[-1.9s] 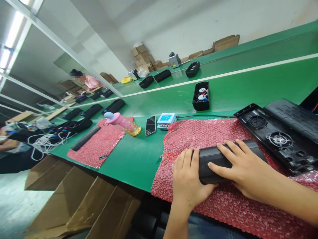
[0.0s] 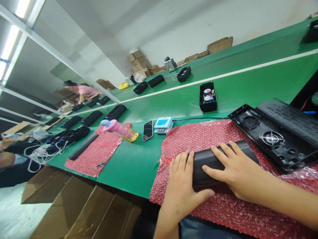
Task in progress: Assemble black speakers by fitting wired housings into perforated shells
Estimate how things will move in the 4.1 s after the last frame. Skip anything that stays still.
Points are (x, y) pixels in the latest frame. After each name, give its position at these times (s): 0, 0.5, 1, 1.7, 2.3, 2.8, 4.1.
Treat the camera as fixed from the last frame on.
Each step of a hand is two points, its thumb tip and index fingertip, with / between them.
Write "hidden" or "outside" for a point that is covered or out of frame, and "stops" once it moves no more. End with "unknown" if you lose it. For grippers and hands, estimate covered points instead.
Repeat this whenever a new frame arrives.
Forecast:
assembled black speaker: (223, 164) (211, 166) (217, 161) (214, 166) (217, 164) stops
black wired speaker housing: (208, 97) (208, 97) (211, 96) (157, 153) (151, 171) (153, 168) (154, 170)
left hand: (210, 192)/(193, 154) (203, 100)/(200, 100) (219, 93)/(216, 92) (143, 155)/(147, 156) (133, 172)/(136, 166) (166, 163)/(161, 169) (169, 160)/(161, 172)
right hand: (223, 180)/(202, 167) (223, 190)/(201, 165) (213, 182)/(199, 166) (225, 180)/(202, 167) (229, 179)/(212, 167) (226, 180)/(219, 165) (228, 179)/(221, 166)

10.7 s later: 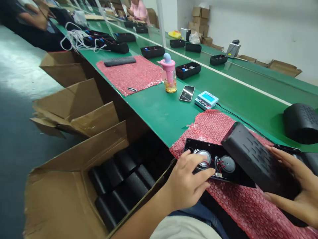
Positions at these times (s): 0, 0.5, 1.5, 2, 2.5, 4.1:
black wired speaker housing: (219, 165) (228, 167) (231, 166) (225, 169) (218, 176) (234, 169)
black perforated shell: hidden (227, 158) (230, 157) (224, 159) (218, 164) (231, 160)
left hand: (206, 178)/(211, 170) (200, 184)/(186, 141) (199, 179)/(185, 143) (200, 178)/(184, 143) (198, 177)/(182, 145) unknown

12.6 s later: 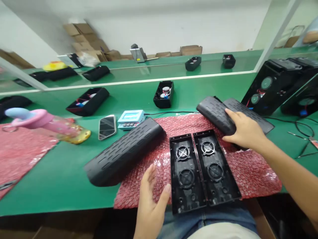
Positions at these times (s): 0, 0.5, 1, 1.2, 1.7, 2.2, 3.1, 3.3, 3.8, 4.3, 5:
black wired speaker housing: (128, 159) (128, 159) (128, 159) (128, 159) (128, 159) (128, 159) (134, 145) (133, 145) (132, 143) (133, 145) (133, 146)
black perforated shell: (125, 151) (125, 151) (125, 151) (125, 151) (125, 151) (125, 151) (132, 138) stops
black perforated shell: (186, 173) (185, 171) (185, 168) (185, 168) (200, 167) (213, 162) (225, 105) stops
black perforated shell: (215, 166) (215, 166) (215, 165) (215, 165) (207, 163) (221, 155) (225, 98) stops
black perforated shell: (219, 116) (226, 122) stops
black wired speaker housing: (163, 94) (163, 94) (163, 94) (163, 94) (163, 94) (163, 94) (163, 94) (163, 94) (163, 94) (163, 94) (190, 90)
left hand: (166, 182)/(154, 166) (171, 178)/(164, 163) (169, 174)/(164, 161) (168, 175)/(164, 161) (196, 187)/(189, 162) (220, 222)/(189, 174) (134, 158)/(125, 131) (135, 158)/(121, 132) (134, 154)/(122, 135) (131, 157)/(122, 136) (128, 156)/(121, 134)

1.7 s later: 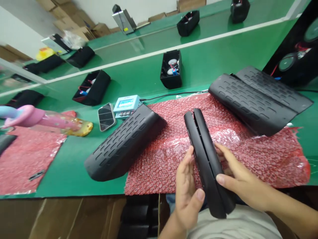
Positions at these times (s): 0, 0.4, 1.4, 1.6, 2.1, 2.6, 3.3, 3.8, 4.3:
black wired speaker housing: (128, 149) (128, 149) (130, 137) (128, 137) stops
black perforated shell: (125, 141) (125, 141) (127, 129) (125, 130) (124, 129) (126, 131) (126, 131) stops
black perforated shell: (205, 165) (224, 167) (245, 74) stops
black perforated shell: (214, 159) (236, 157) (246, 62) stops
black wired speaker housing: (171, 69) (171, 69) (171, 69) (171, 69) (171, 69) (171, 69) (194, 62) (158, 84) (172, 145)
left hand: (201, 190)/(191, 158) (232, 232)/(191, 177) (134, 150)/(116, 123) (133, 150)/(112, 123) (131, 147)/(114, 127) (130, 149)/(114, 128) (125, 149)/(113, 126) (115, 140)/(113, 121) (117, 140)/(113, 120)
right hand: (218, 177)/(213, 145) (264, 235)/(222, 137) unknown

